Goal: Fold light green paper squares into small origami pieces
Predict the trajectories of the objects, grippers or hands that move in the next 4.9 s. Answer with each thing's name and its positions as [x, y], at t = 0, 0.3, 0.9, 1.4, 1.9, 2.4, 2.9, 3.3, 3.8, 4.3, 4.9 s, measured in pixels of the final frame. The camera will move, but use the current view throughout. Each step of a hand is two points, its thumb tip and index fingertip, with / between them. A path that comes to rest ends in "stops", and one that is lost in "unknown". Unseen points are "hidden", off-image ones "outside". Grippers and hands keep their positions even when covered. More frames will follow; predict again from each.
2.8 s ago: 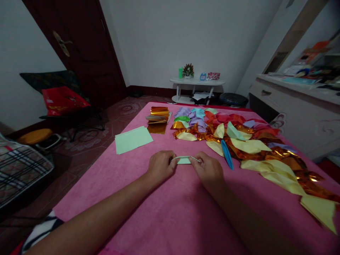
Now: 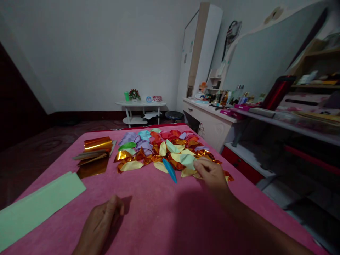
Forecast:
folded light green origami piece: [188, 161] [179, 136] [168, 140] stops
light green paper sheet: [40, 205] [40, 205] [40, 205] [40, 205] [42, 203] [44, 202] [110, 206] [108, 233] [114, 212] [113, 210] [114, 198]
left hand: [119, 196]/[121, 218] [122, 195]/[122, 219] [123, 195]/[124, 217] [90, 196]/[78, 181] [73, 190]/[76, 188] [72, 191]/[71, 196] [88, 225]/[99, 222] outside/[106, 254] [109, 217]/[106, 213] [112, 212]/[110, 213] [102, 201]/[105, 207]
right hand: [194, 162]/[197, 173] [184, 138]/[186, 144] [141, 156]/[136, 154] [124, 191]/[119, 193] [123, 195]/[117, 199] [122, 200]/[116, 205] [129, 193]/[128, 173] [141, 223]/[127, 234] [132, 196]/[134, 201] [128, 195]/[132, 198] [134, 184]/[135, 187]

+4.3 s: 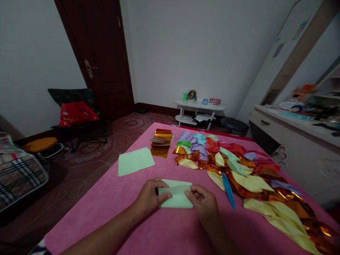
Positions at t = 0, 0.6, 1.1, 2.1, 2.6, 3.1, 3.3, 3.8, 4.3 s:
light green paper sheet: [176, 194] [180, 186] [182, 188] [183, 189] [184, 189] [182, 188] [182, 189] [182, 189] [180, 191]
left hand: [173, 194]/[170, 194] [170, 182]/[170, 188] [169, 182]/[169, 189] [168, 183]/[168, 187] [168, 184]/[166, 188] [168, 183]/[165, 187] [168, 183]/[165, 187] [168, 183]/[162, 187] [168, 183]/[163, 179]
right hand: [186, 190]/[187, 193] [193, 183]/[192, 186] [193, 183]/[194, 189] [195, 182]/[196, 189] [195, 182]/[197, 188] [194, 182]/[196, 188] [195, 182]/[196, 189] [193, 183]/[197, 192] [190, 184]/[195, 185]

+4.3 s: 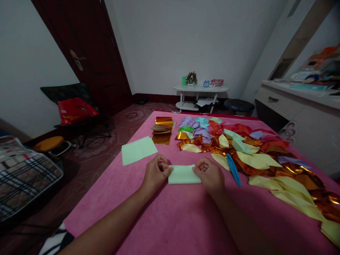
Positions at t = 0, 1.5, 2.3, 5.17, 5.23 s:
light green paper sheet: [184, 174] [185, 175] [186, 176] [174, 156] [172, 154]
left hand: [172, 168]/[166, 165] [179, 177]/[183, 174] [178, 176]/[182, 163] [173, 157]/[171, 165] [170, 155]/[169, 163]
right hand: [194, 167]/[199, 168] [194, 169]/[196, 169] [152, 211]/[165, 170] unknown

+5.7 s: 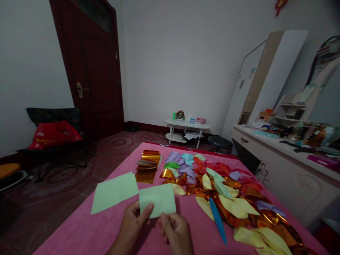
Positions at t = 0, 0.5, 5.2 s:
light green paper sheet: [157, 200] [160, 202] [164, 201]
left hand: [154, 204]/[151, 214] [156, 211]/[157, 216] [156, 208]/[158, 227]

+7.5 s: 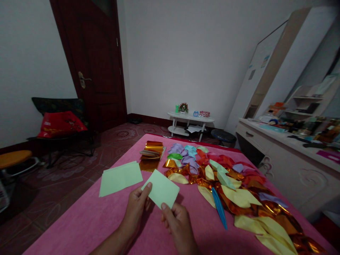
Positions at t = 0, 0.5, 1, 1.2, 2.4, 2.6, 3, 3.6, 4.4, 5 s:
left hand: [151, 184]/[146, 201] [161, 193]/[160, 208] [151, 184]/[148, 200] [158, 190]/[154, 207] [162, 193]/[158, 209] [152, 184]/[149, 198] [145, 181]/[144, 194] [147, 181]/[145, 196] [148, 181]/[149, 186] [152, 186]/[153, 186]

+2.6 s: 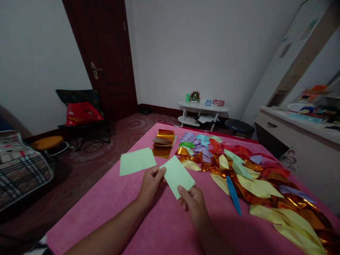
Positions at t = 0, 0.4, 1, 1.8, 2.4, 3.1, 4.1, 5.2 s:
left hand: [166, 168]/[164, 180] [159, 165]/[159, 176] [162, 166]/[160, 178] [162, 166]/[163, 170] [166, 170]/[167, 170] [174, 181]/[178, 180] [171, 174]/[172, 177] [171, 175]/[171, 174]
right hand: [179, 186]/[179, 200] [192, 178]/[189, 183] [191, 178]/[189, 183] [191, 184]/[185, 174] [187, 191]/[177, 182] [190, 184]/[182, 181] [191, 181]/[187, 176] [193, 177]/[191, 179]

